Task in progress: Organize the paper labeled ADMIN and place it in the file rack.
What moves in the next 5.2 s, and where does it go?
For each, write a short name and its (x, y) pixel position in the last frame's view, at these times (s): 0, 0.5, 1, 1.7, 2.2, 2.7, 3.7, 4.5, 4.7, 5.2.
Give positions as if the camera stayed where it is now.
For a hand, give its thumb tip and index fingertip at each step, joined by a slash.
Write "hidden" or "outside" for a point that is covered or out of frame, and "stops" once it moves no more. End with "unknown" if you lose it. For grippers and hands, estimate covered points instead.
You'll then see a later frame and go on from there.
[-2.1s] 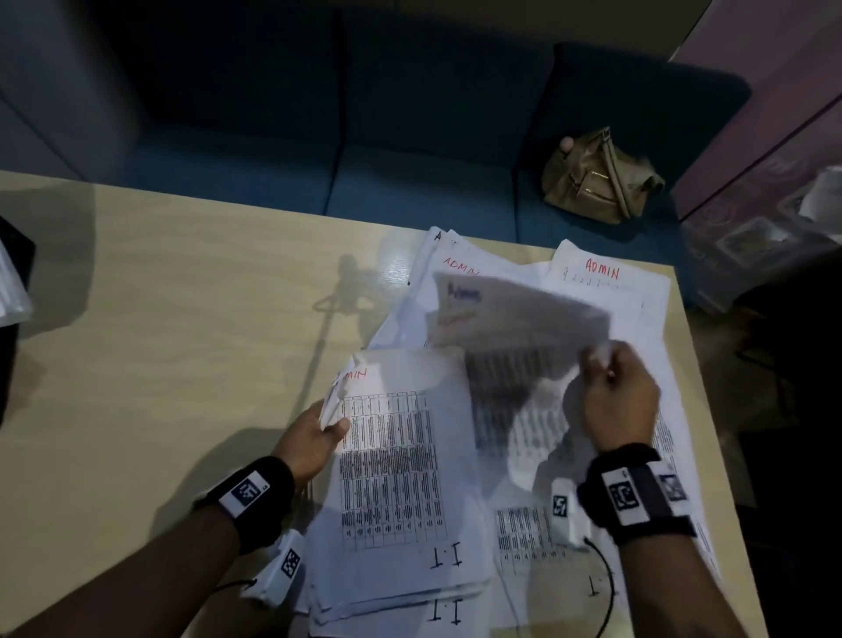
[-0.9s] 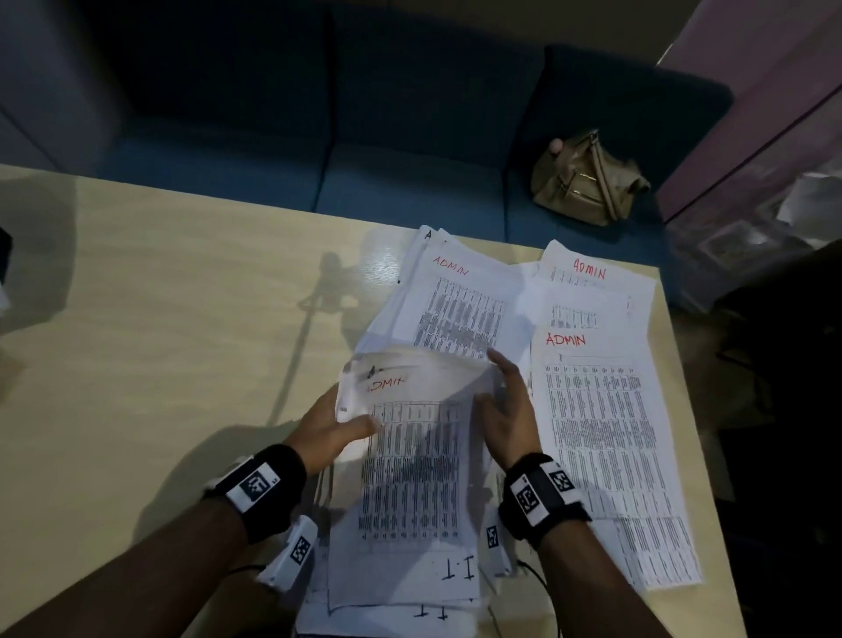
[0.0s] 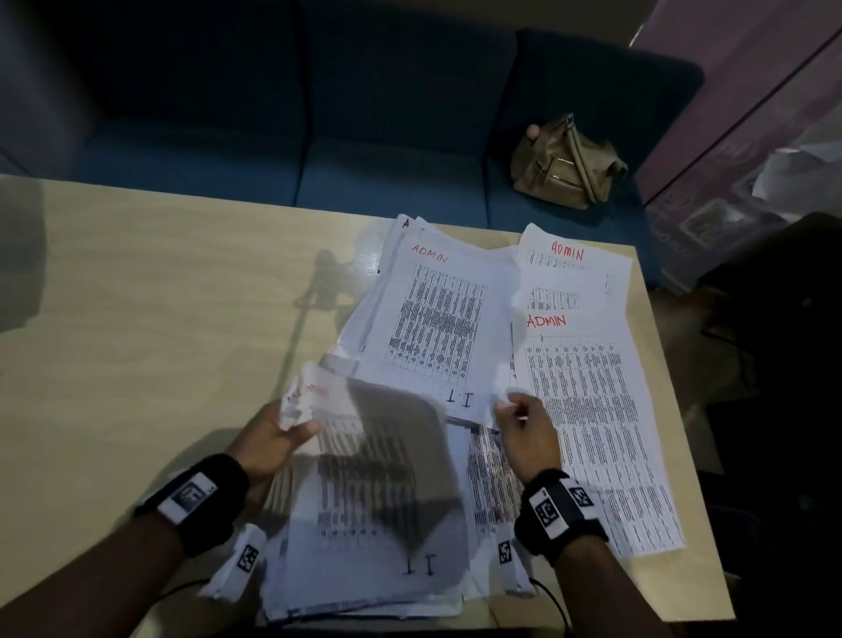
thick stack of ADMIN papers: (372, 487) (361, 496) (360, 476) (359, 432) (396, 427) (412, 478) (395, 485) (404, 476) (397, 446) (407, 424)
bunch of ADMIN sheets marked I.T: (437, 322) (432, 322) (429, 330) (522, 243) (429, 419) hidden hidden hidden hidden hidden
left hand: (317, 422)/(327, 405) (305, 429)/(318, 412) (299, 416)/(307, 403) (296, 382)/(294, 372) (342, 351)/(327, 325) (349, 411)/(366, 350) (340, 378)/(339, 358) (355, 422)/(344, 390) (346, 393)/(347, 359) (354, 370)/(353, 344)
right hand: (495, 396)/(505, 393) (483, 394)/(512, 393) (478, 393)/(507, 378) (582, 312)/(605, 296) (461, 439)/(466, 421) (466, 393)/(495, 359) (458, 403)/(487, 375) (550, 378)/(554, 364) (603, 423)/(644, 412) (616, 405)/(640, 402)

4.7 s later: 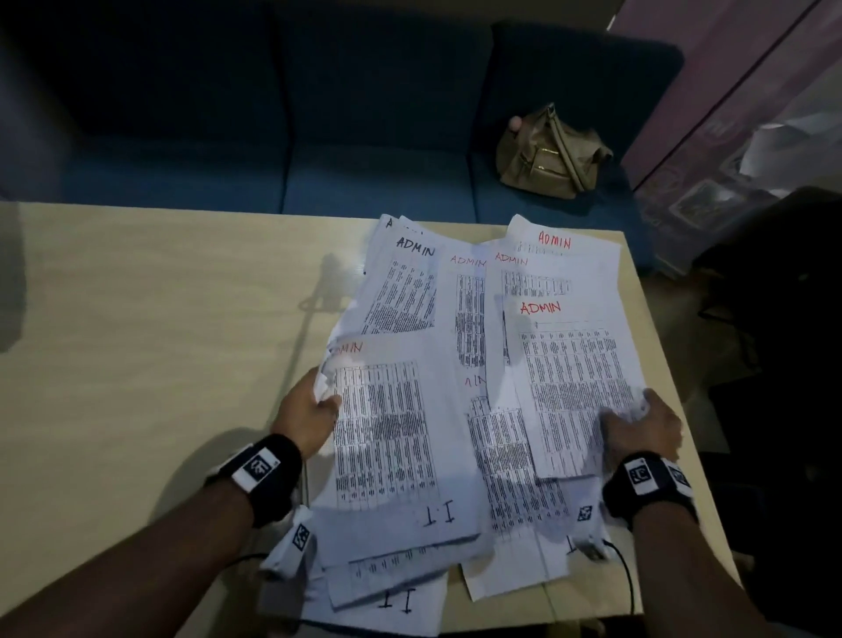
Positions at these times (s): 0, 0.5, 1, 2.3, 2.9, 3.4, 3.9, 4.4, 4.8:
thick stack of ADMIN papers: (392, 447) (402, 424) (400, 423) (385, 415) (384, 460) (377, 475) (379, 489) (377, 461) (371, 463)
ADMIN sheets with bold red heading: (574, 384) (575, 386) (528, 342) (386, 409) hidden hidden hidden hidden hidden
ADMIN sheets with thin red heading: hidden hidden hidden (579, 435) (579, 435) (579, 435) (579, 435) (523, 442) (543, 443)
left hand: (337, 396)/(337, 362) (344, 373)/(342, 347) (343, 375)/(334, 344) (348, 362)/(318, 312) (347, 413)/(340, 344) (343, 408)/(355, 358) (361, 441)/(363, 406) (310, 404)/(312, 377) (314, 402)/(314, 377)
right hand: (600, 410)/(641, 396) (612, 391)/(636, 387) (560, 348)/(593, 337) (448, 370)/(485, 339) (427, 353)/(446, 323) (447, 350)/(440, 351) (434, 362)/(436, 370) (546, 392)/(581, 387) (595, 410)/(609, 413)

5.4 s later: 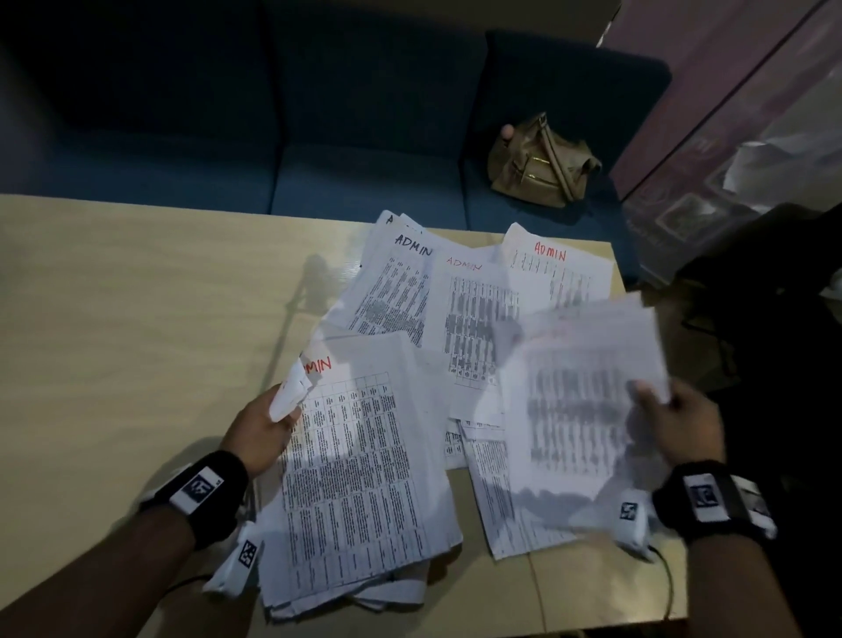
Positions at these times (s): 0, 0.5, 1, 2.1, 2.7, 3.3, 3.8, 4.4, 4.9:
thick stack of ADMIN papers: (358, 471) (336, 467) (394, 458) (377, 494) (375, 490) (376, 492) (368, 501) (387, 479) (385, 480)
ADMIN sheets with thin red heading: (581, 410) (426, 430) (394, 451) hidden hidden hidden hidden hidden hidden
ADMIN sheets with faint red heading: (474, 325) (474, 325) (474, 325) (486, 329) (521, 326) (576, 319) (477, 392) (401, 463) (387, 473)
left hand: (297, 408)/(299, 388) (330, 381)/(327, 364) (347, 406)/(338, 376) (327, 417)/(335, 382) (324, 418)/(331, 385) (326, 416)/(331, 383) (330, 412)/(333, 384) (334, 417)/(342, 370) (343, 404)/(326, 371)
right hand: (634, 386)/(644, 391) (484, 381)/(486, 383) (458, 361)/(488, 331) (510, 373)/(550, 367) (563, 351)/(580, 366) (624, 346)/(632, 351) (531, 397)/(545, 384) (445, 368)/(462, 333) (459, 387)/(463, 362)

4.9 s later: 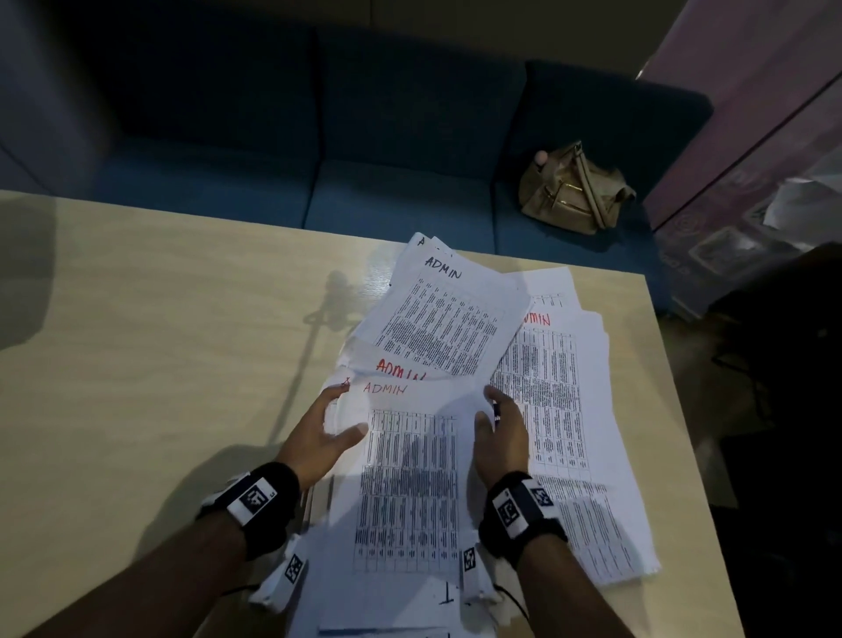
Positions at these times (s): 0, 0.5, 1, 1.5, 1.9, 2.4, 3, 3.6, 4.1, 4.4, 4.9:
thick stack of ADMIN papers: (403, 502) (406, 514) (399, 523) (406, 525) (395, 513) (390, 516) (390, 518) (392, 516) (382, 532) (394, 518) (388, 534)
printed sheet with red ADMIN heading: (553, 392) (553, 392) (553, 392) (553, 392) (553, 401) (575, 488) (552, 500) (633, 398) (420, 511) (392, 532) hidden
left hand: (366, 421)/(352, 387) (361, 442)/(383, 401) (377, 435)/(381, 403) (382, 446)/(370, 404) (352, 428)/(349, 397) (353, 428)/(348, 398) (352, 429)/(346, 395) (353, 430)/(349, 404) (357, 402)/(352, 393) (357, 441)/(344, 389) (363, 443)/(377, 403)
right hand: (482, 413)/(487, 387) (446, 418)/(454, 381) (436, 419)/(442, 397) (457, 406)/(459, 398) (568, 424)/(619, 409) (647, 486)/(648, 466) (577, 481)/(618, 452) (688, 395)/(692, 397) (471, 454)/(477, 447) (475, 416)/(503, 392) (440, 433)/(440, 411)

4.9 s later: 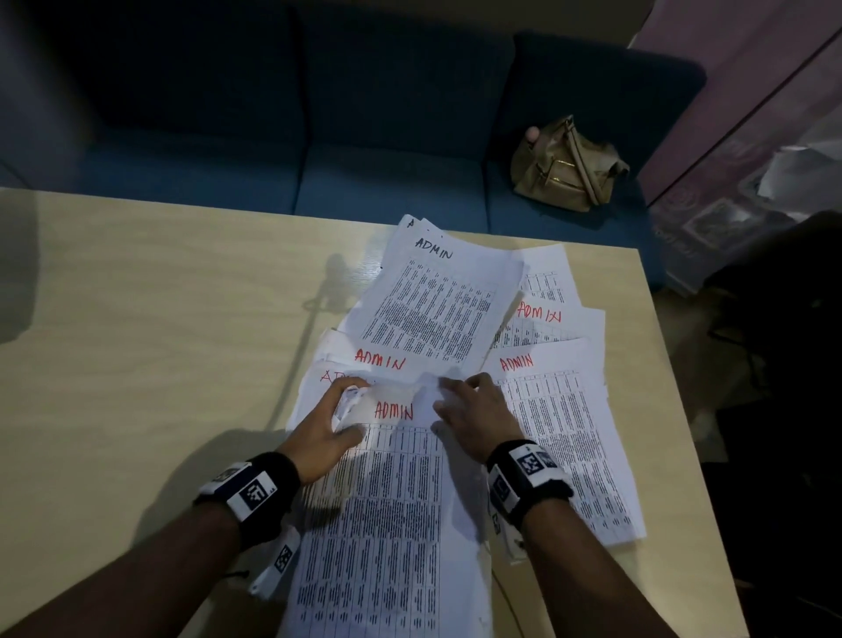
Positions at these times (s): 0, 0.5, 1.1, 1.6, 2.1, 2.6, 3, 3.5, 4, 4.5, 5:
thick stack of ADMIN papers: (388, 513) (388, 514) (387, 514) (380, 526) (400, 497) (398, 514) stops
printed sheet with red ADMIN heading: (568, 441) (544, 451) (578, 420) (481, 423) (403, 488) hidden hidden hidden hidden hidden hidden
ADMIN sheets with scrawled red heading: (559, 329) (559, 329) (559, 329) (559, 329) (559, 329) (559, 329) (542, 384) (571, 387) (590, 401) (550, 372) (602, 302)
left hand: (360, 426)/(372, 386) (350, 415)/(357, 380) (349, 412)/(357, 383) (360, 396)/(359, 374) (356, 416)/(364, 361) (363, 417)/(374, 386) (356, 415)/(367, 374) (355, 416)/(363, 374) stops
right hand: (436, 413)/(436, 392) (570, 426)/(618, 404) (636, 384)/(643, 380) (540, 391)/(546, 383) (465, 396)/(497, 354) (449, 405)/(455, 382) (563, 400)/(612, 376) (609, 398)/(631, 392) (626, 425)/(656, 426) (585, 371)/(606, 376) (670, 303)/(678, 308)

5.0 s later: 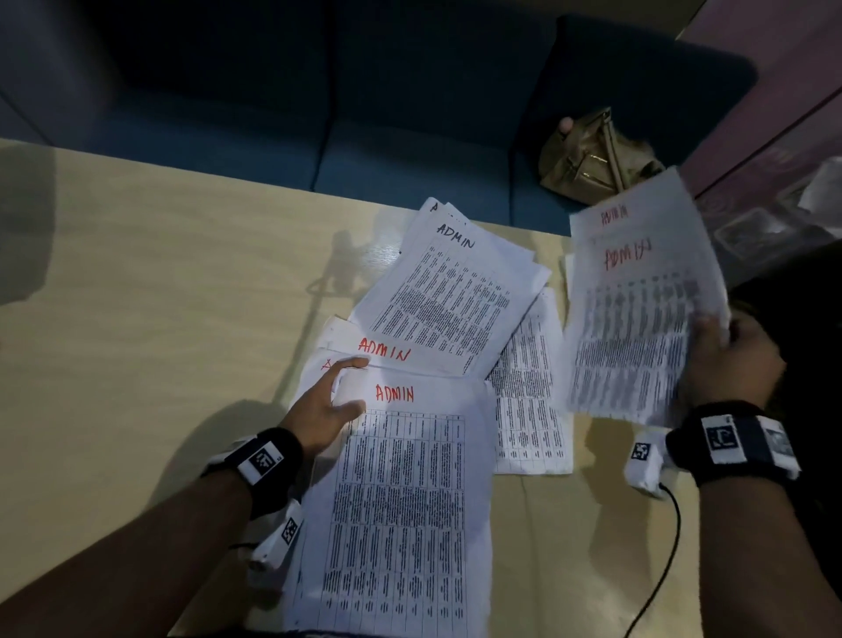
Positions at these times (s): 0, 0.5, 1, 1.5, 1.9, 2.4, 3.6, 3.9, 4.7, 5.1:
thick stack of ADMIN papers: (397, 502) (394, 518) (402, 517) (400, 519) (410, 499) (375, 426) (209, 419) (217, 425) (182, 463) (172, 468)
ADMIN sheets with scrawled red heading: (638, 309) (533, 408) (398, 573) (374, 572) hidden hidden hidden hidden hidden hidden
ADMIN sheets with red headings and I.T mark: (384, 351) (384, 351) (384, 351) (384, 351) (384, 351) (384, 351) (381, 360) (243, 420) (207, 466) (197, 470)
left hand: (363, 404)/(371, 363) (363, 395)/(370, 365) (368, 399)/(377, 356) (381, 419)/(380, 381) (369, 397)/(374, 364) (331, 389)/(322, 389) (153, 390)/(157, 384) (153, 384)/(157, 380) (149, 363)/(163, 309) (132, 376)/(129, 337)
right hand: (708, 315)/(714, 321) (597, 400)/(590, 396) (472, 420)/(496, 393) (461, 400)/(482, 393) (495, 400)/(504, 396) (476, 365)/(457, 379) (435, 338)/(442, 352) (298, 372)/(311, 376) (244, 358)/(264, 320) (262, 334)/(284, 319)

